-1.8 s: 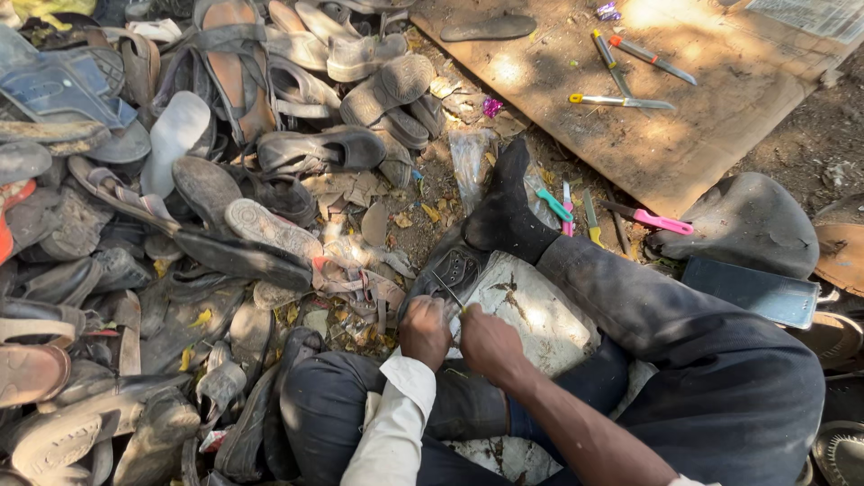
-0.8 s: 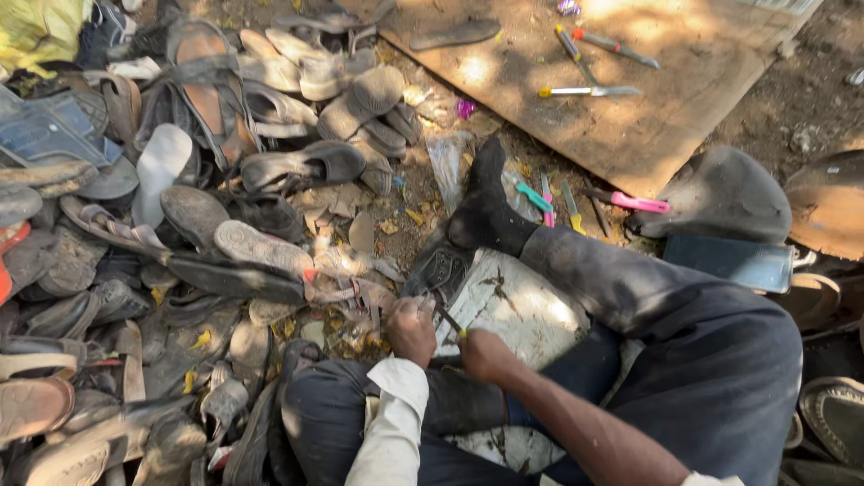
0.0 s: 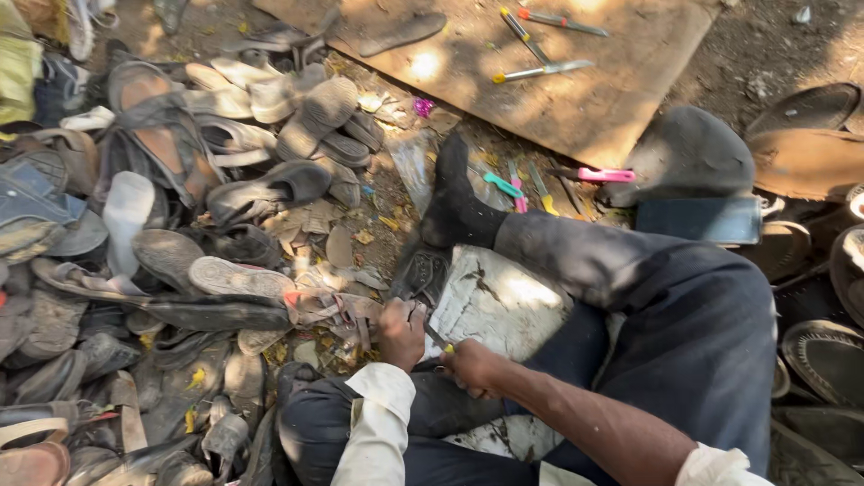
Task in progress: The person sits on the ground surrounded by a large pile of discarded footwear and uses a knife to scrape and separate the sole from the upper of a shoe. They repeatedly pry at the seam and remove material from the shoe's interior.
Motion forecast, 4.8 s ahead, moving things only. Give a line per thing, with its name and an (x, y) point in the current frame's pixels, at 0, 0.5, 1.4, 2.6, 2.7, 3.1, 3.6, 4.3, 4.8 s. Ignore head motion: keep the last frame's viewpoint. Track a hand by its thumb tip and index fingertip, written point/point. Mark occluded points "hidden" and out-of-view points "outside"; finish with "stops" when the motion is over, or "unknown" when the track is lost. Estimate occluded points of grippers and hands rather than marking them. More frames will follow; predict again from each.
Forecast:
yellow-handled knife: (439, 340) (458, 359) (497, 349) (499, 364) (508, 369) (503, 303) (498, 336) (460, 319) (452, 329)
black shoe sole: (421, 279) (447, 285) (465, 277) (476, 280) (478, 287) (414, 326) (402, 334) (399, 318) (400, 314)
dark shoe upper: hidden hidden hidden (495, 309) (503, 321) (458, 300) (439, 296) (424, 279) (420, 279)
left hand: (419, 307)/(418, 309) (440, 304)/(443, 306) (499, 318)/(496, 294) (487, 327)/(482, 314) (494, 327)/(495, 321) (481, 307)/(467, 308) (470, 296)/(459, 294) (435, 274)/(429, 278) (414, 276)/(418, 273)
right hand: (445, 358)/(453, 377) (460, 374)/(467, 396) (497, 365)/(497, 385) (499, 374)/(495, 394) (510, 375)/(505, 393) (510, 314)/(518, 325) (506, 344)/(516, 345) (464, 329)/(475, 335) (457, 337)/(464, 339)

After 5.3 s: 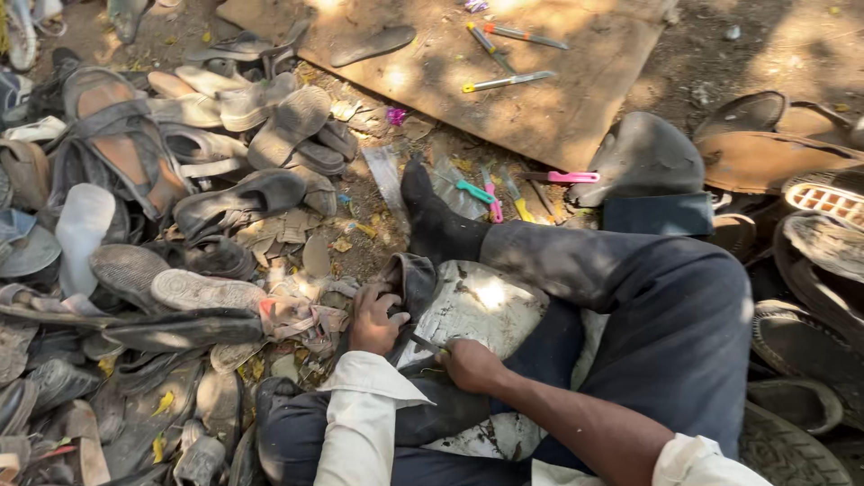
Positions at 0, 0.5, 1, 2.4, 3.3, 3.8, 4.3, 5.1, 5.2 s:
yellow-handled knife: (429, 346) (443, 332) (441, 328) (450, 400) (442, 330) (380, 257) (406, 228) (447, 340) (444, 343)
black shoe sole: (409, 297) (413, 290) (415, 301) (420, 307) (414, 333) (404, 332) (415, 310) (430, 303) (431, 300)
dark shoe upper: (402, 283) (401, 273) (404, 281) (389, 278) (360, 304) (335, 320) (375, 293) (373, 280) (371, 276)
crumpled pale shoe stuffing: hidden hidden hidden (448, 315) (407, 342) (383, 284) hidden hidden hidden
left hand: (408, 318)/(397, 302) (422, 299)/(411, 287) (425, 304)/(414, 291) (406, 291)/(403, 282) (380, 331)/(375, 347) (354, 340)/(353, 348) (402, 323)/(401, 342) (423, 300)/(430, 321) (424, 298)/(430, 321)
right hand: (440, 358)/(451, 362) (441, 334)/(452, 338) (439, 328)/(449, 338) (443, 408)/(446, 426) (440, 359)/(450, 345) (388, 274)/(397, 271) (428, 246)/(415, 235) (457, 336)/(460, 350) (455, 337)/(457, 348)

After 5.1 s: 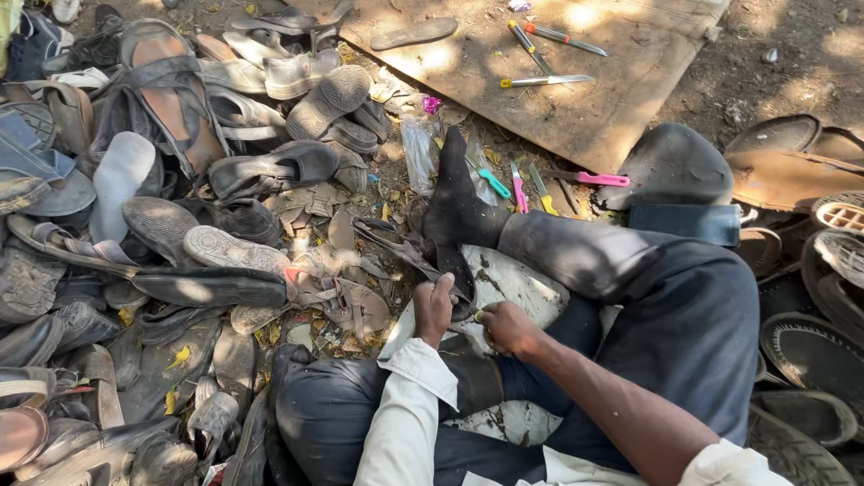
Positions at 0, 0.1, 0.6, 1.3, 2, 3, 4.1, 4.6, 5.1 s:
yellow-handled knife: (470, 319) (466, 321) (459, 329) (437, 313) (418, 238) hidden hidden (483, 282) (479, 285)
black shoe sole: (456, 281) (457, 279) (458, 269) (444, 274) (432, 285) (428, 265) (444, 274) stops
dark shoe upper: (402, 252) (401, 249) (392, 250) (389, 267) (362, 261) (356, 259) (373, 312) (361, 301) (377, 288)
left hand: (449, 276)/(454, 299) (451, 275)/(455, 298) (435, 271)/(439, 289) (406, 283)/(366, 270) (394, 243)/(388, 254) (384, 247)/(382, 256) (400, 300)/(394, 304) (355, 270)/(347, 280) (465, 303)/(440, 268)
right hand: (480, 315)/(482, 330) (478, 315)/(479, 328) (460, 332)/(463, 339) (450, 330)/(451, 327) (431, 248)/(425, 240) (442, 289)/(430, 274) (465, 314)/(448, 306) (511, 303)/(511, 304) (488, 291)/(474, 280)

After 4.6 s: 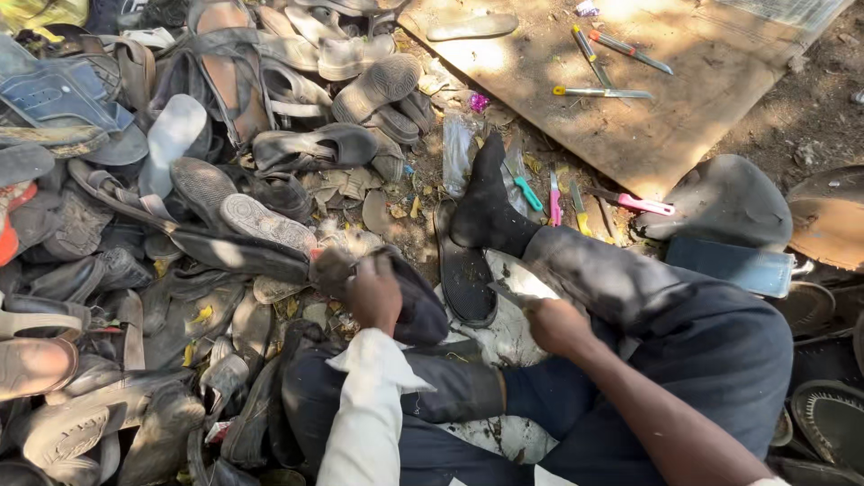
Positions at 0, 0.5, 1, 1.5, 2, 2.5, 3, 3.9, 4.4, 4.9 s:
yellow-handled knife: (510, 294) (505, 296) (509, 318) (498, 316) (497, 280) (538, 308) (552, 308) (581, 309) (542, 341) (518, 335)
black shoe sole: (466, 274) (466, 274) (466, 274) (466, 274) (478, 282) (487, 320) hidden hidden hidden hidden
dark shoe upper: (385, 290) (403, 281) (383, 290) outside hidden hidden hidden hidden hidden hidden
small dusty grey sandal: hidden hidden hidden hidden hidden hidden hidden (418, 282) (421, 277) (444, 265)
left hand: (384, 260)/(375, 268) (487, 314)/(468, 273) (441, 282)/(435, 287) (351, 0)/outside (404, 283)/(395, 282) (382, 300)/(380, 300) (327, 297)/(325, 296) (410, 320)/(413, 307) (443, 296)/(421, 280) (465, 282)/(445, 272)
right hand: (535, 322)/(535, 322) (513, 305)/(501, 291) (515, 329)/(511, 327) (509, 333)/(506, 318) (493, 312)/(503, 305) (530, 338)/(527, 342) (548, 257)/(538, 265) (565, 338)/(558, 356) (549, 341)/(541, 363) (529, 347)/(532, 352)

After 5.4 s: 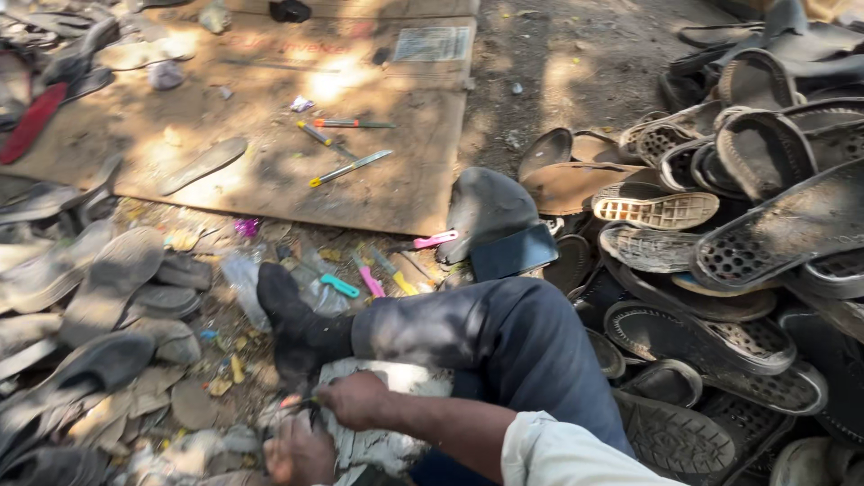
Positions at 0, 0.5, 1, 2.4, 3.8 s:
yellow-handled knife: (304, 401) (314, 414) (325, 427) (326, 469) (356, 463)
small dusty grey sandal: (300, 418) (274, 444) (266, 438) (271, 449) (311, 428)
left hand: (317, 421)/(307, 417) (300, 441)/(288, 429) (284, 430)/(277, 435) (268, 442)/(271, 441) (301, 429)/(311, 421)
right hand: (332, 407)/(332, 404) (357, 423)/(346, 414) (338, 428)/(341, 426) (343, 476)/(348, 485) (366, 483)/(373, 477)

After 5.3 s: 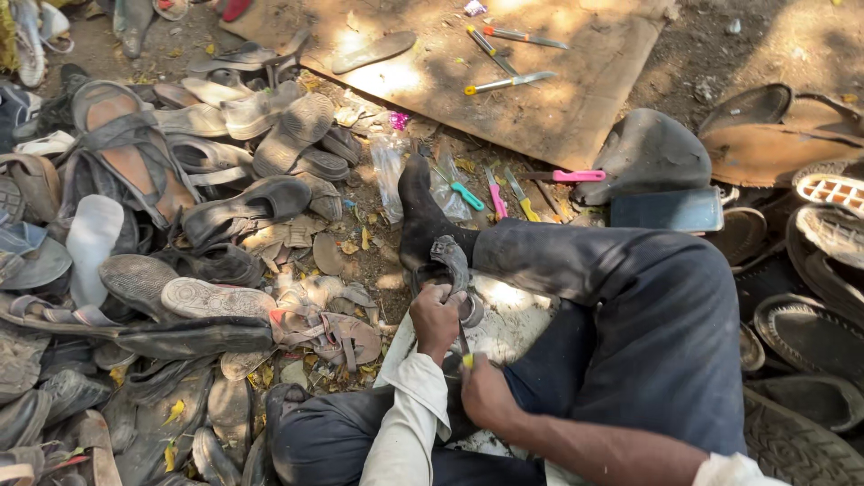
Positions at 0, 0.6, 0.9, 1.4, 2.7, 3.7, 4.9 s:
yellow-handled knife: (464, 351) (472, 330) (450, 299) (448, 325) (435, 325) (447, 367) (451, 353)
small dusty grey sandal: (454, 274) (455, 286) (439, 265) (420, 280) (401, 301) (389, 304) (407, 305)
left hand: (463, 292)/(453, 291) (452, 320)/(448, 322) (441, 304)/(438, 305) (426, 303)/(421, 304) (402, 298)/(399, 297) (385, 303)/(381, 302) (431, 322)/(432, 320)
right hand: (461, 360)/(472, 360) (466, 335)/(475, 329) (453, 314)/(457, 310) (452, 335)/(456, 334) (444, 337)/(446, 331) (460, 380)/(460, 372) (455, 361)/(459, 364)

